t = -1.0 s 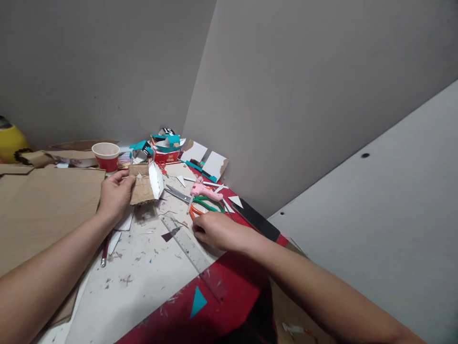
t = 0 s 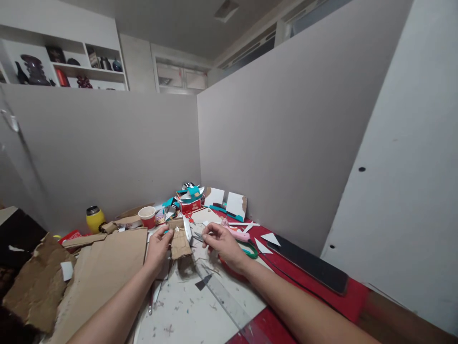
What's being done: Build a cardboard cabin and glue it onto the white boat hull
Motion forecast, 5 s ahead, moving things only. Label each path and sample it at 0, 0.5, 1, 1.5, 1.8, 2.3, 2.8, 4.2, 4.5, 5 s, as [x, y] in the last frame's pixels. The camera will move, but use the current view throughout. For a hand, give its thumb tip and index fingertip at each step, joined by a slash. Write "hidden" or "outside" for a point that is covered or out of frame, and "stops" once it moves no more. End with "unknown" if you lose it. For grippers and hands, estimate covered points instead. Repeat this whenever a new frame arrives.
folded brown cardboard cabin piece: [179, 242] [185, 246] [189, 242] [187, 235] [187, 237] [187, 232] [185, 225] [202, 247] stops
left hand: [176, 230]/[174, 227] [178, 228]/[176, 223] [186, 231]/[183, 224] [195, 245]/[191, 237] [194, 243]/[192, 240] [196, 243]/[191, 235] [195, 238]/[188, 232] [203, 266]/[205, 256] stops
right hand: [202, 236]/[205, 237] [198, 252]/[195, 250] [201, 247]/[200, 248] [204, 240]/[205, 244] [203, 241]/[205, 243] [204, 237]/[204, 240] [207, 232]/[206, 234] [205, 235]/[210, 240] [204, 237]/[209, 242] [203, 240]/[209, 244]

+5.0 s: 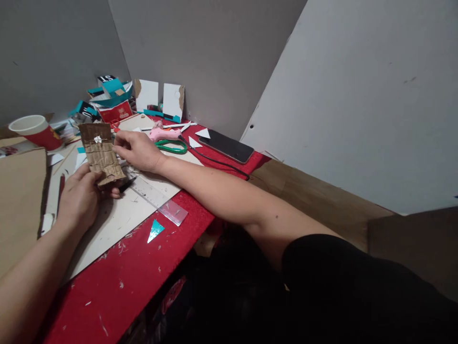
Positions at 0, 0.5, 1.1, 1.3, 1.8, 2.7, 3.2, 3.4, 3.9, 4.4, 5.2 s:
folded brown cardboard cabin piece: [102, 156] [101, 154] [92, 163] [94, 163] [95, 156] [93, 159] [89, 158] [86, 158] [85, 165] [81, 165] [86, 163]
thin small craft strip: [113, 140] [111, 140] [102, 147] [104, 144] [109, 139] [97, 155] [90, 166] [88, 167] hidden hidden [91, 173]
left hand: [109, 175]/[112, 163] [108, 175]/[111, 163] [107, 178]/[101, 169] [107, 179]/[99, 172] [103, 174]/[99, 170] [97, 173]/[96, 174] [96, 173]/[97, 173] [94, 173]/[94, 173] [94, 175]/[90, 181] [92, 175]/[89, 179] [87, 170]/[95, 174]
right hand: [113, 148]/[119, 151] [113, 149]/[118, 152] [107, 148]/[107, 150] [108, 149]/[108, 150] [110, 142]/[113, 145] [92, 162]/[84, 155] [93, 166]/[94, 170] [94, 169]/[94, 174] [95, 176]/[102, 180] [96, 162]/[101, 168] [90, 174]/[106, 173]

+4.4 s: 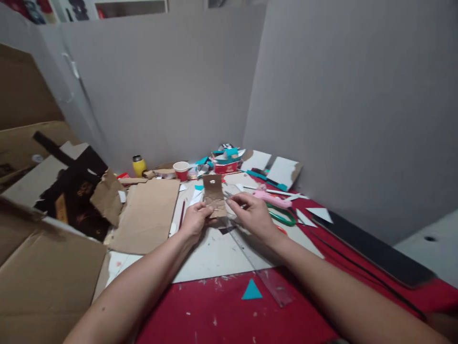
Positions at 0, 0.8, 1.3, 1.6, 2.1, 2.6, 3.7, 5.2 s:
pink hot glue gun: [270, 198] [270, 198] [270, 198] [270, 198] [270, 198] [270, 198] [262, 193] [242, 196]
left hand: [219, 207]/[213, 208] [222, 204]/[218, 207] [223, 204]/[219, 207] [223, 202]/[217, 205] [225, 206]/[220, 207] [227, 207]/[224, 206] [216, 205]/[213, 205] [224, 207]/[223, 209]
right hand: [229, 202]/[228, 206] [220, 207]/[227, 209] [220, 202]/[228, 209] [222, 200]/[226, 211] [223, 199]/[227, 212] [223, 207]/[223, 211] [262, 201]/[262, 192] [225, 208]/[228, 213]

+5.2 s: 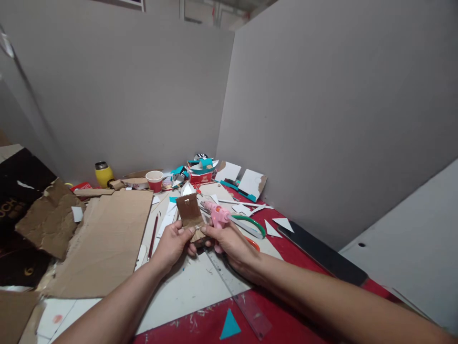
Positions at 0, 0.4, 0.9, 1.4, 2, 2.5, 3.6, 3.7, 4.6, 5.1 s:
folded brown cardboard cabin piece: [191, 218] [193, 219] [196, 217] [197, 217] [185, 211] [180, 212] [177, 208] stops
pink hot glue gun: [217, 214] [216, 215] [221, 213] [223, 213] [230, 207] [214, 223] stops
left hand: [198, 227]/[197, 228] [200, 229]/[198, 230] [199, 230]/[198, 235] [200, 228]/[195, 234] [191, 222]/[189, 226] [185, 220]/[184, 224] [183, 219]/[184, 223] [184, 219]/[185, 221] [185, 216]/[186, 218] [186, 217]/[186, 223]
right hand: [200, 228]/[203, 233] [197, 228]/[203, 235] [201, 224]/[206, 229] [202, 224]/[207, 228] [212, 211]/[212, 221] [202, 232]/[200, 236] [203, 226]/[194, 218] [204, 225]/[195, 218] stops

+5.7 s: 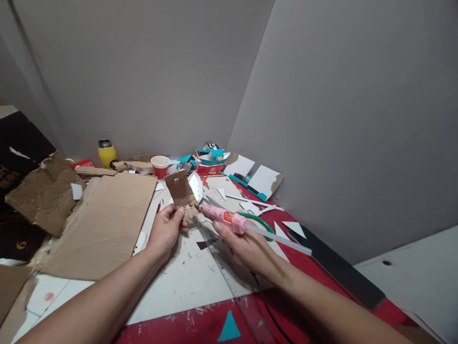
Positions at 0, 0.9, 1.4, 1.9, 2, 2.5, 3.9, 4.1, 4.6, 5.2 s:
folded brown cardboard cabin piece: [182, 196] [189, 197] [189, 197] [185, 195] [187, 194] [192, 196] [209, 212] stops
pink hot glue gun: [225, 217] [219, 222] [219, 222] [255, 189] [261, 188] hidden [262, 206] stops
left hand: [189, 207]/[187, 213] [195, 214]/[187, 214] [194, 213]/[187, 213] [192, 211]/[182, 212] [193, 211]/[183, 212] [200, 215]/[187, 215] [207, 229]/[202, 228] [208, 230]/[203, 229] [209, 232]/[205, 232] [208, 229]/[204, 228]
right hand: [213, 220]/[200, 207] [208, 227]/[196, 213] [208, 228]/[196, 217] [246, 194]/[248, 196] [252, 194]/[259, 198] [238, 201]/[237, 205] [216, 231]/[216, 235] [215, 230]/[215, 234] [212, 233]/[211, 236] [219, 228]/[218, 233]

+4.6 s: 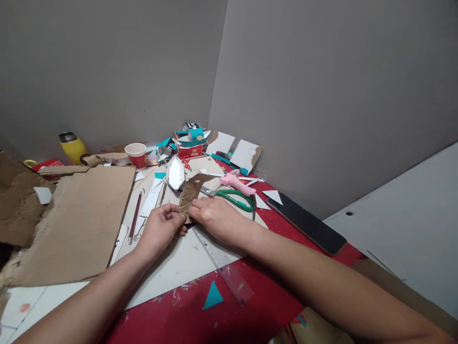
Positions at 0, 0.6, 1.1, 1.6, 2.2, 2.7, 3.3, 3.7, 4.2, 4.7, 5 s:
folded brown cardboard cabin piece: [190, 197] [186, 197] [178, 189] [181, 195] [181, 193] [184, 197] [183, 197] [181, 198] [147, 181] [168, 188] [180, 199]
left hand: [189, 216]/[185, 217] [187, 213]/[183, 213] [183, 208]/[175, 207] [185, 209]/[178, 205] [186, 209]/[176, 205] [189, 209]/[184, 209] [187, 207]/[186, 210] [183, 200]/[187, 211] [159, 190]/[160, 203] [173, 197]/[166, 211] [179, 203]/[170, 218]
right hand: [193, 216]/[193, 219] [199, 210]/[199, 215] [201, 191]/[201, 192] [194, 203]/[194, 203] [193, 202]/[195, 204] [192, 194]/[194, 207] [192, 195]/[194, 210] [190, 196]/[196, 214] [222, 164]/[217, 178] [221, 165]/[223, 177] [224, 162]/[223, 183]

